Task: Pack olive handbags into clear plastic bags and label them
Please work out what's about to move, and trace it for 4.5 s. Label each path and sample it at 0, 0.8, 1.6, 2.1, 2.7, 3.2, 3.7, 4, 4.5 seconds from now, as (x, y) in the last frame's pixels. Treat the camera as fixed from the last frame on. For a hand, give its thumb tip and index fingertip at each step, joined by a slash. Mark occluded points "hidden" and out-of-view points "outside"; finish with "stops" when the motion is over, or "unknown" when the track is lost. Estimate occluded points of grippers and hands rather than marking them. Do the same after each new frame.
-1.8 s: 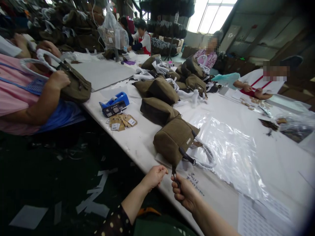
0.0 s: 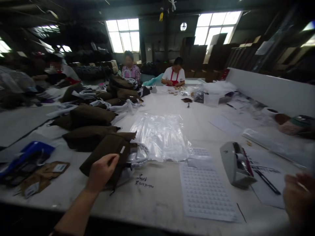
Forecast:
olive handbag with wrapped handles: (107, 157) (109, 153) (155, 219) (142, 228) (144, 220) (144, 187) (146, 168) (146, 165) (144, 171)
left hand: (117, 159)/(117, 157) (81, 126)/(86, 124) outside/(116, 190) (74, 218)/(97, 205) (108, 188)/(119, 183) (117, 203)/(121, 190) (138, 175)/(140, 162) (141, 175)/(141, 161) (191, 201)/(187, 204)

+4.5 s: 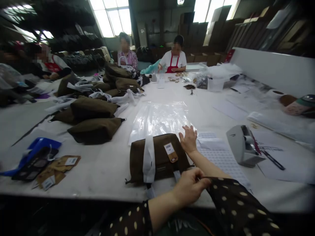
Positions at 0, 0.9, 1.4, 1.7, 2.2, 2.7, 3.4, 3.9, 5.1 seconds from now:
olive handbag with wrapped handles: (158, 157) (163, 177) (162, 160) (158, 145) stops
stack of clear plastic bags: (160, 121) (160, 121) (160, 121) (162, 123) (159, 114) stops
left hand: (210, 181)/(206, 184) (170, 225)/(176, 208) (148, 156)/(151, 147) (142, 146)/(146, 138) (143, 134)/(144, 135) (145, 136)/(140, 136) (131, 138)/(133, 138) (130, 146)/(128, 149) (154, 132)/(146, 133)
right hand: (180, 134)/(181, 128) (161, 158)/(164, 152) (172, 141)/(168, 137) (178, 143)/(173, 136) (175, 133)/(172, 133) (175, 134)/(175, 134) (183, 138)/(181, 140) (187, 144)/(186, 147) (166, 130)/(166, 114)

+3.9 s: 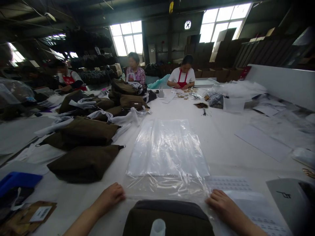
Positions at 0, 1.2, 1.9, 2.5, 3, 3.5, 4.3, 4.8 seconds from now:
single clear plastic bag: (166, 165) (173, 166) (201, 165) (205, 165) (209, 165) (213, 149) stops
left hand: (125, 195)/(122, 199) (161, 192)/(147, 189) (134, 160)/(133, 158) (136, 155)/(133, 154) (133, 153)/(132, 152) (153, 172)/(154, 176) (143, 164)/(145, 166) (142, 168)/(140, 170)
right hand: (210, 203)/(209, 208) (181, 192)/(180, 163) (188, 191)/(185, 188) (189, 192)/(186, 188) (193, 182)/(193, 178) unknown

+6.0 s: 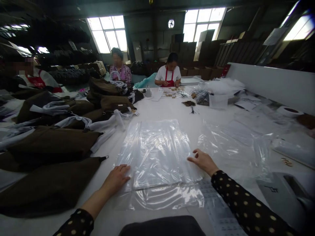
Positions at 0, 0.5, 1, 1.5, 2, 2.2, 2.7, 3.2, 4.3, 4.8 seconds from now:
stack of clear plastic bags: (157, 154) (155, 155) (156, 154) (157, 155) (157, 157) (158, 156) (145, 166) (141, 173) (152, 148) (152, 150)
left hand: (128, 177)/(130, 167) (128, 178)/(130, 169) (127, 176)/(128, 168) (128, 164)/(118, 163) (128, 162)/(127, 163) (129, 161)/(129, 163) (119, 178)/(117, 176) (114, 188)/(113, 186) (131, 174)/(135, 171) (124, 170)/(127, 173)
right hand: (194, 158)/(196, 155) (186, 155)/(188, 158) (192, 156)/(193, 162) (187, 163)/(192, 159) (188, 163)/(188, 163) (189, 163)/(190, 162) (182, 166)/(186, 162) (178, 167)/(181, 164) (163, 191)/(160, 184) (172, 176)/(173, 181)

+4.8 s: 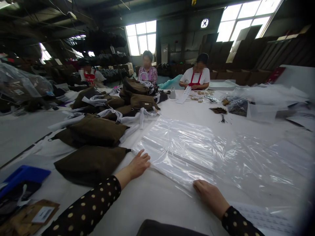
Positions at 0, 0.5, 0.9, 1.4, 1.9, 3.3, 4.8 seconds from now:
single clear plastic bag: (256, 167) (256, 167) (256, 167) (256, 167) (313, 170) (211, 178) (190, 199)
left hand: (147, 165)/(149, 168) (152, 155)/(147, 155) (147, 145)/(139, 143) (143, 149)/(137, 144) (185, 158)/(184, 149) (163, 175)/(163, 176) (193, 191)/(188, 186)
right hand: (196, 185)/(196, 190) (190, 186)/(191, 170) (207, 183)/(207, 172) (217, 172)/(216, 162) (273, 172)/(270, 177) (194, 180)/(191, 166) (206, 200)/(205, 189)

